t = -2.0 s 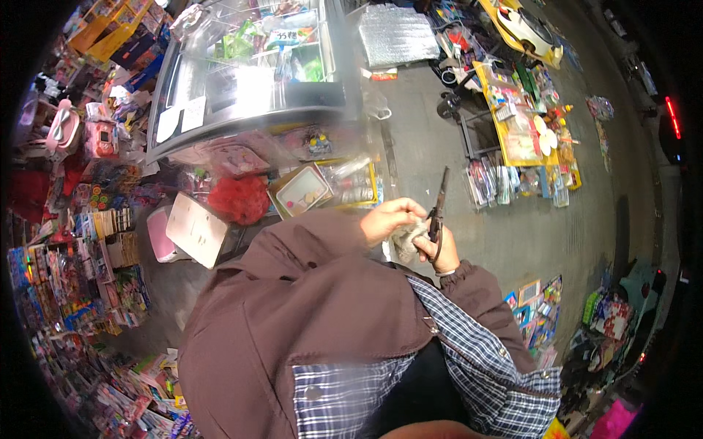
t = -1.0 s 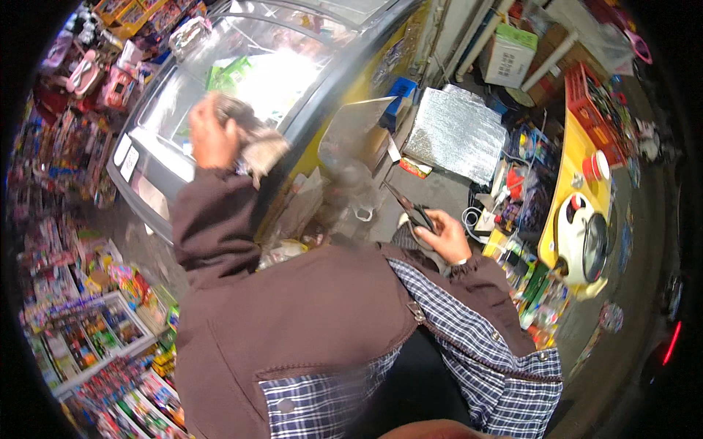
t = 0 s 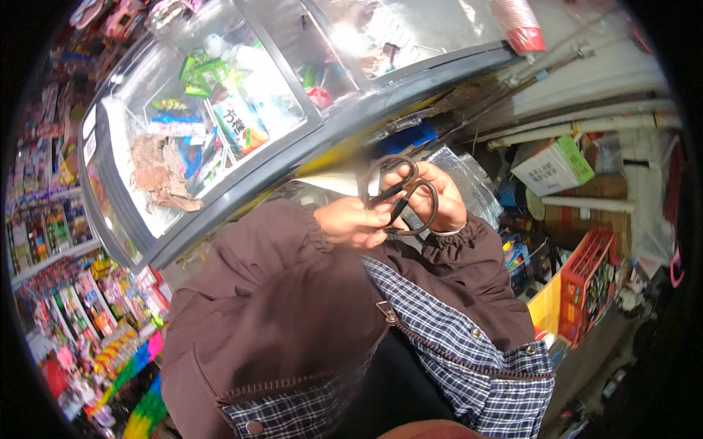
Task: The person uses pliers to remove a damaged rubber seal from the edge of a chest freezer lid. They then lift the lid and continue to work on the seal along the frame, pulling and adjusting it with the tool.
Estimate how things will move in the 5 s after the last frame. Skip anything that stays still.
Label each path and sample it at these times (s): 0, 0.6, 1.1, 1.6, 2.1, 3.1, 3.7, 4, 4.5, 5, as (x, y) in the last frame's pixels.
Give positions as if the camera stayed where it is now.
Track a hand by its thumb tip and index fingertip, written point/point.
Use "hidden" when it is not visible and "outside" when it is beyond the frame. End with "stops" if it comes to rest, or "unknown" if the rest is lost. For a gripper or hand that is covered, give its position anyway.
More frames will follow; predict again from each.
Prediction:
dark metal scissors: (393, 200) (473, 88) (470, 90) (527, 87) (447, 101) (463, 97) (466, 102) (463, 103) (483, 97) (456, 100)
left hand: (385, 216)/(399, 229) (351, 140)/(343, 131) (366, 146)/(356, 156) (387, 150)/(374, 159) (384, 154)/(375, 162) (388, 157)/(375, 169) (387, 159)/(376, 167) (389, 161)/(377, 170) stops
right hand: (417, 192)/(396, 164) (526, 55)/(508, 77) (536, 57)/(516, 79) (570, 70)/(556, 93) (540, 52)/(524, 75) (533, 47)/(504, 46) (529, 53)/(508, 70) (541, 55)/(502, 63) (571, 76)/(520, 90) (529, 59)/(496, 57)

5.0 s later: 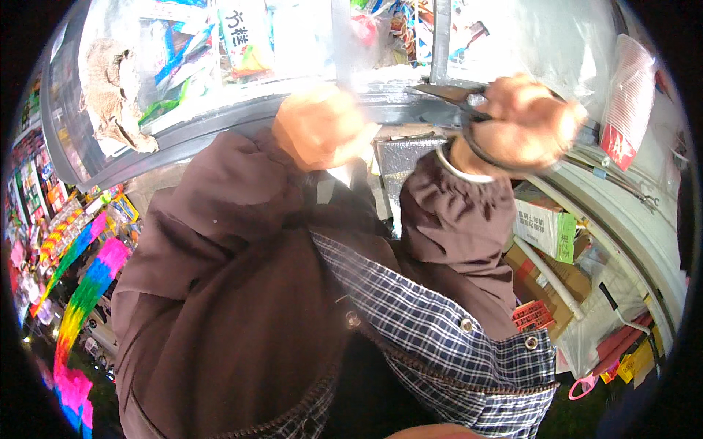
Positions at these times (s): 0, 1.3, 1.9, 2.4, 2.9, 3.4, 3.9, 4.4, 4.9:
dark metal scissors: (475, 104) (458, 101) (471, 109) (394, 79) (450, 110) (438, 91) (468, 98) (445, 90) (435, 83)
left hand: (368, 125)/(351, 131) (373, 146)/(360, 149) (268, 113)/(252, 110) (81, 162)/(76, 171) (72, 173)/(70, 182) (293, 118)/(291, 92) (290, 128)/(277, 104) stops
right hand: (573, 126)/(542, 98) (575, 96)/(525, 111) (550, 91)/(526, 113) (376, 39)/(369, 26) (532, 72)/(496, 76) (534, 63)/(505, 83) (559, 105)/(520, 100) (530, 71)/(504, 83) (527, 58)/(501, 75)

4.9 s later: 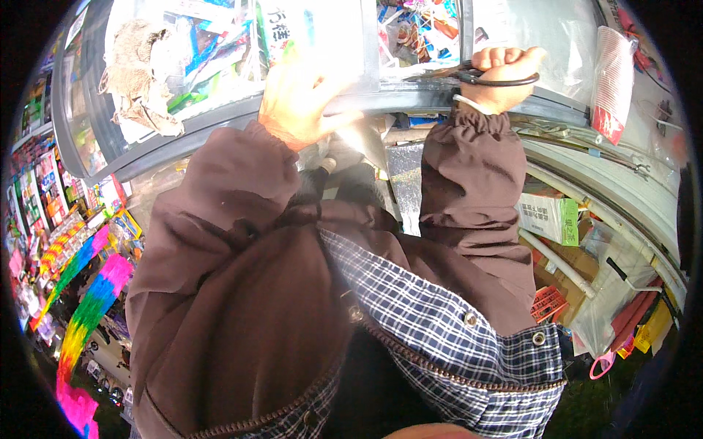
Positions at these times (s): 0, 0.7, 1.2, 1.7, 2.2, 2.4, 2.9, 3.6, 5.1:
dark metal scissors: (467, 74) (485, 77) (466, 70) (432, 69) (435, 73) (464, 76) (444, 88) (517, 106) (495, 89)
left hand: (354, 110)/(346, 81) (351, 113)/(342, 84) (346, 110)/(335, 82) (346, 111)/(332, 82) (345, 112)/(331, 85) (346, 115)/(332, 87) (343, 112)/(330, 86) (339, 113)/(325, 86) (413, 185)/(411, 181)
right hand: (533, 52)/(516, 65) (530, 51)/(515, 63) (534, 49)/(512, 64) (516, 32)/(484, 48) (510, 29)/(486, 49) (535, 53)/(504, 63) (529, 64)/(501, 73) (595, 119)/(564, 118) (601, 100)/(548, 116)

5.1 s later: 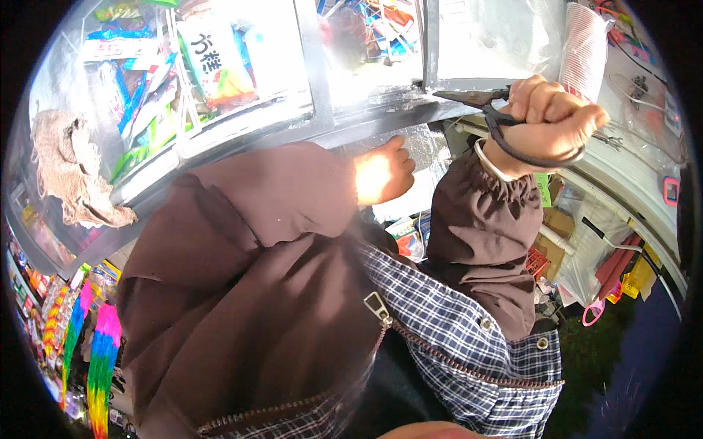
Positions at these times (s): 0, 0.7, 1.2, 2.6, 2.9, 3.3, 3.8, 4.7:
dark metal scissors: (492, 106) (461, 117) (434, 111) (471, 111) (484, 109) (497, 100) (486, 110) (464, 117)
left hand: (396, 189)/(394, 185) (373, 213)/(373, 209) (374, 211)/(374, 207) (364, 216)/(365, 212) (366, 213)/(366, 210) (370, 213)/(371, 209) (372, 217)/(374, 213) (391, 225)/(396, 217)
right hand: (606, 133)/(546, 136) (570, 128)/(510, 126) (541, 100)/(489, 110) (537, 90)/(519, 103) (538, 84)/(526, 100) (551, 80)/(535, 88) (533, 89)/(516, 88) (527, 78)/(506, 86)

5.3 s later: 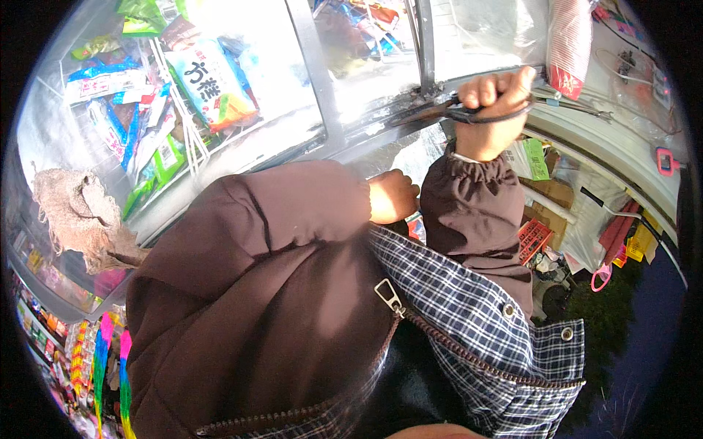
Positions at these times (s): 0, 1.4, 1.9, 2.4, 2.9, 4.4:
dark metal scissors: (455, 110) (452, 99) (491, 100) (470, 102) (480, 101) (481, 92)
right hand: (533, 79)/(501, 97) (535, 68)/(497, 84) (574, 99)/(540, 106) (558, 78)/(528, 94) (563, 82)/(535, 95) (545, 67)/(521, 84)

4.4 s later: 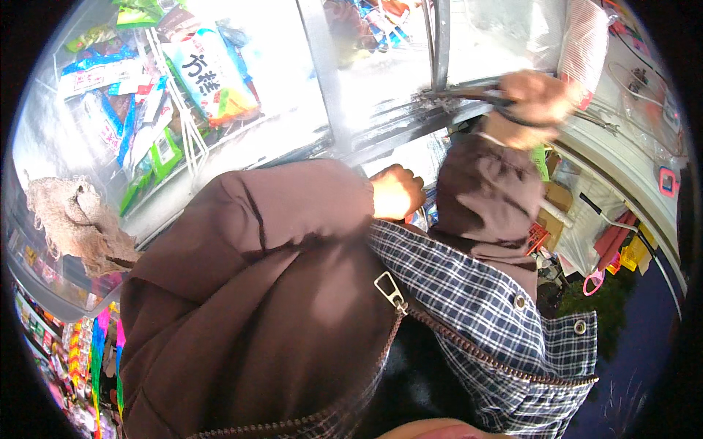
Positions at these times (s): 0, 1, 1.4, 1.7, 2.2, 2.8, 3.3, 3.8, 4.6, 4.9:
dark metal scissors: (491, 99) (497, 112) (467, 101) (474, 101) (453, 96) (536, 137) (499, 131) (488, 127) (472, 120) (470, 115)
left hand: (407, 210)/(406, 199) (407, 204)/(404, 199) (406, 207)/(406, 202) (400, 208)/(401, 197) (402, 203)/(398, 198) (400, 203)/(401, 196) (398, 206)/(402, 199) (395, 205)/(396, 200) stops
right hand: (559, 80)/(532, 94) (585, 127)/(542, 125) (564, 89)/(532, 109) (549, 82)/(524, 100) (545, 70)/(519, 92) (594, 150)/(569, 159) (586, 159)/(540, 157) (576, 155)/(545, 147) (559, 113)/(528, 129) (562, 107)/(532, 119)

